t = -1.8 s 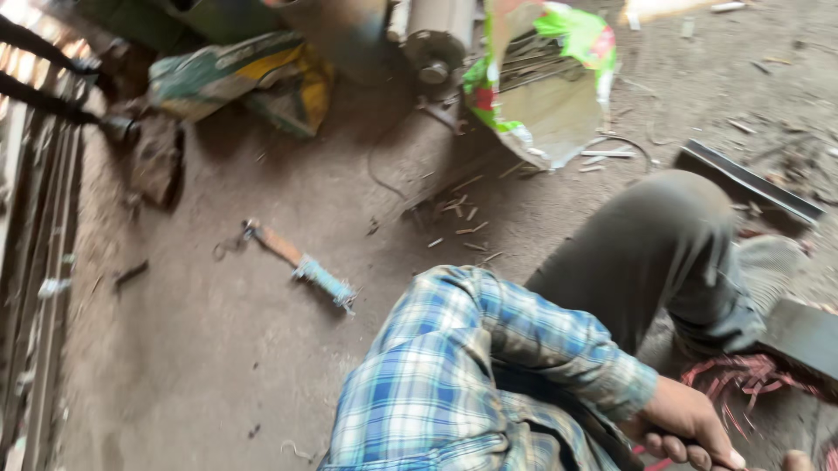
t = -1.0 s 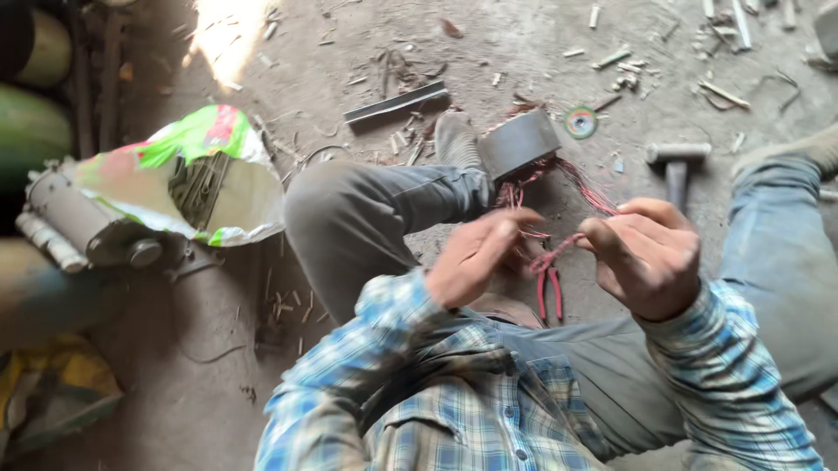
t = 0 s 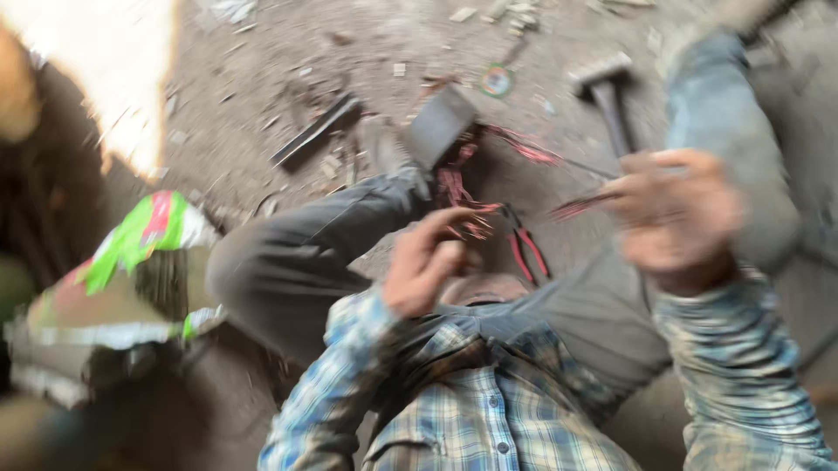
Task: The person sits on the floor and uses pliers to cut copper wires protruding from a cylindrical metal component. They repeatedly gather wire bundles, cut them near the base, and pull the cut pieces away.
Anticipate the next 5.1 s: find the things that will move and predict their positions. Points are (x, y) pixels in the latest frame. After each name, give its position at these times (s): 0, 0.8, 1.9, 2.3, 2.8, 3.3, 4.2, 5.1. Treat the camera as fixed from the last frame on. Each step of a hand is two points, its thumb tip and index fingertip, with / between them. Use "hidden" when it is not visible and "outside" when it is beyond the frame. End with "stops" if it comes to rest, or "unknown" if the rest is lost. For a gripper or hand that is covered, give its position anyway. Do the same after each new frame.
small bunch of copper wire strands: (580, 205) (695, 314) hidden hidden hidden hidden hidden hidden
left hand: (449, 247)/(467, 219) (427, 182)/(427, 165) (437, 157)/(435, 111) (440, 152)/(438, 117) (447, 161)/(435, 123) (442, 160)/(433, 111) stops
right hand: (630, 222)/(652, 163) (702, 338)/(706, 329) (467, 171)/(468, 167) (497, 146)/(494, 146) (473, 152)/(469, 163) (499, 157)/(485, 168) (472, 145)/(476, 145) (475, 165)/(472, 169)

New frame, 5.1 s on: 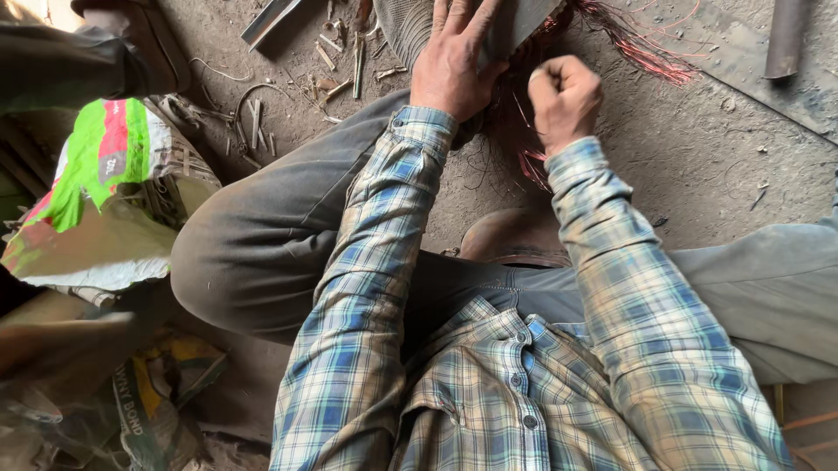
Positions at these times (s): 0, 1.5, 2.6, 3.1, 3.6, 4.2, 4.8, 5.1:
cylindrical metal stator with copper windings: (516, 20) (490, 34) stops
left hand: (499, 62)/outside (522, 141)/(538, 113) (536, 135)/(520, 139) (527, 149)/(543, 123) (515, 130)/(517, 118) (528, 122)/(519, 123) (533, 133)/(535, 114) (517, 123)/(527, 104)
right hand: (544, 70)/(538, 76) (553, 41)/(560, 40) (545, 43)/(547, 37) (546, 36)/(549, 40) (540, 67)/(549, 68) (564, 99)/(555, 95) (545, 34)/(549, 34) (543, 33)/(554, 28)

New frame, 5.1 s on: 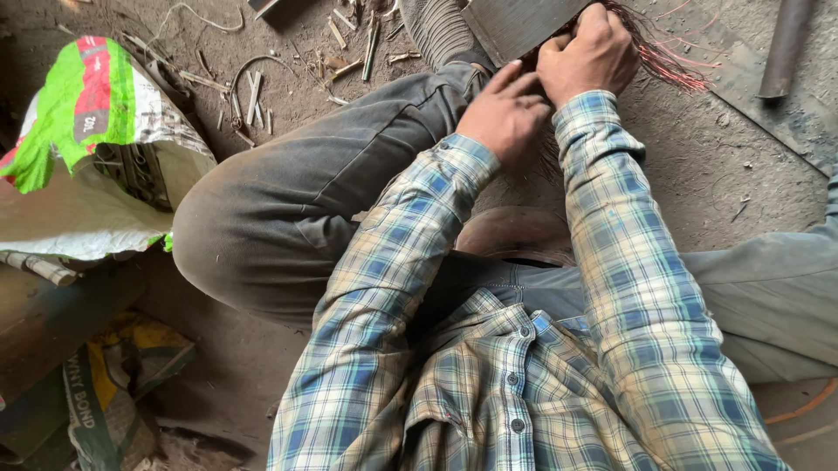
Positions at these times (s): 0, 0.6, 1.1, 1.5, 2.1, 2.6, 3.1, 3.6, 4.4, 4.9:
left hand: (536, 122)/(546, 104) (562, 78)/(555, 47) (546, 146)/(544, 120) (544, 127)/(552, 106) (557, 81)/(548, 61) (555, 122)/(560, 118) (551, 133)/(561, 107) (540, 121)/(551, 99) (537, 89)/(539, 82) (543, 72)/(547, 52)
right hand: (572, 31)/(584, 26) (547, 81)/(545, 101) (577, 44)/(581, 35) (570, 31)/(576, 31) (554, 64)/(558, 80) (627, 57)/(618, 59) (568, 32)/(573, 33) (574, 40)/(582, 40) (572, 32)/(581, 34) (559, 67)/(571, 75)

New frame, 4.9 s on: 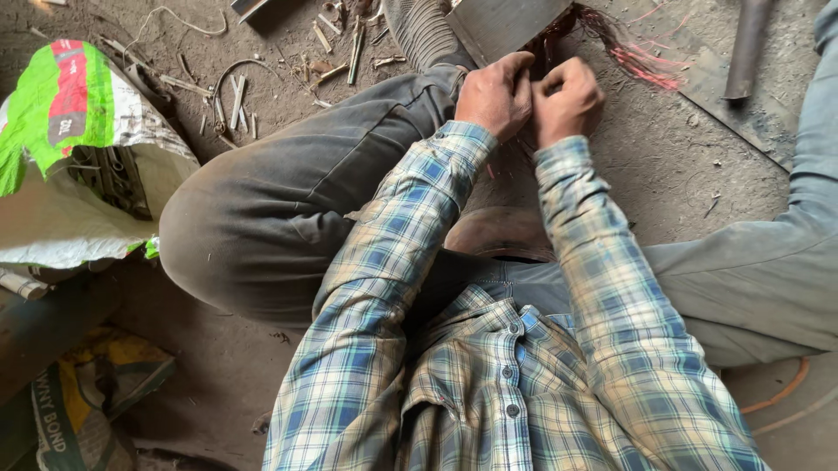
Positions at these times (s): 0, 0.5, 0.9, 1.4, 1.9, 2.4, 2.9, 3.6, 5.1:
cylindrical metal stator with copper windings: (508, 24) (508, 24) (508, 24) (508, 24) (508, 24) (508, 24) (508, 24) (508, 24) outside
left hand: (526, 72)/(529, 54) (533, 132)/(536, 113) (532, 133)/(542, 107) (541, 79)/(537, 64) (531, 135)/(534, 118) (543, 137)/(537, 117) (542, 139)/(540, 114) (564, 56)/(539, 68) (510, 37)/outside
right hand: (541, 68)/(553, 75) (596, 96)/(583, 87) (549, 35)/(557, 34) (530, 89)/(540, 95) (598, 80)/(588, 82) (553, 39)/(553, 29) (551, 37)/(559, 36) (551, 61)/(556, 71) (539, 45)/(560, 38)

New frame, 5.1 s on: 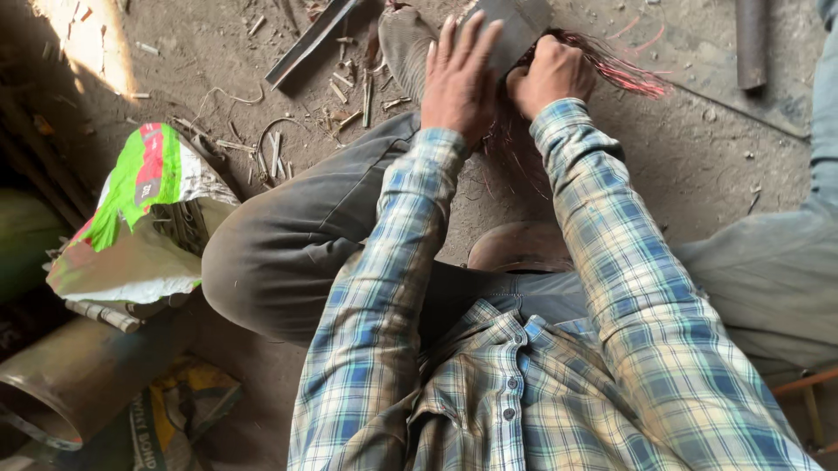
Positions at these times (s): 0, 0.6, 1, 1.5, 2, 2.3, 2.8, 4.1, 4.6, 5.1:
red-handled pliers: (575, 191) (575, 191) (572, 172) (565, 148) (565, 138) (561, 130) (552, 132) (551, 117) (545, 127) (570, 217)
cylindrical metal stator with copper windings: (504, 33) (499, 40) (502, 45) (498, 44) (502, 31) (503, 33) (494, 50) (494, 52) (501, 36) (508, 17)
left hand: (490, 69)/(494, 19) (503, 71)/outside (494, 79)/(482, 10) (495, 83)/(474, 7) (517, 80)/outside (516, 87)/outside (507, 88)/(480, 13) (507, 88)/(483, 22) unknown
right hand: (521, 70)/(541, 61) (587, 139)/(609, 131) (550, 194)/(594, 161) (555, 167)/(568, 147) (569, 168)/(573, 142) (573, 163)/(571, 136) (560, 159)/(546, 136) (566, 153)/(558, 98) (550, 156)/(563, 134) (575, 251)/(583, 215)

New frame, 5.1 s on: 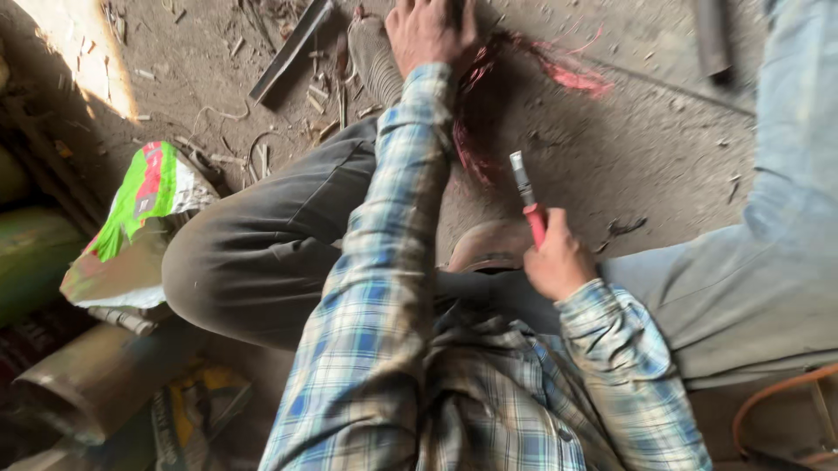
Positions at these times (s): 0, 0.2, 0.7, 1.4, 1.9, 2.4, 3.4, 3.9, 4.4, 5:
red-handled pliers: (533, 212) (537, 193) (548, 162) (503, 112) (511, 127) (544, 173) (504, 107) (501, 112) (505, 171) (535, 118)
cylindrical metal stator with copper windings: (445, 24) (442, 42) (441, 48) (441, 48) (445, 36) (435, 43) (442, 28) (443, 24) (439, 38) (439, 38)
left hand: outside (480, 75)/(454, 72) (490, 178)/(501, 161) (425, 88)/(424, 58) (469, 64)/outside (482, 96)/(468, 81) (445, 43)/outside (472, 40)/outside (471, 79)/(454, 62) (481, 145)/(480, 151)
right hand: (535, 245)/(541, 209) (530, 232)/(533, 196) (539, 201)/(538, 164) (519, 150)/(528, 105) (520, 167)/(531, 124) (536, 212)/(536, 195) (520, 146)/(531, 86) (514, 138)/(527, 82) (517, 204)/(525, 163) (551, 161)/(552, 112)

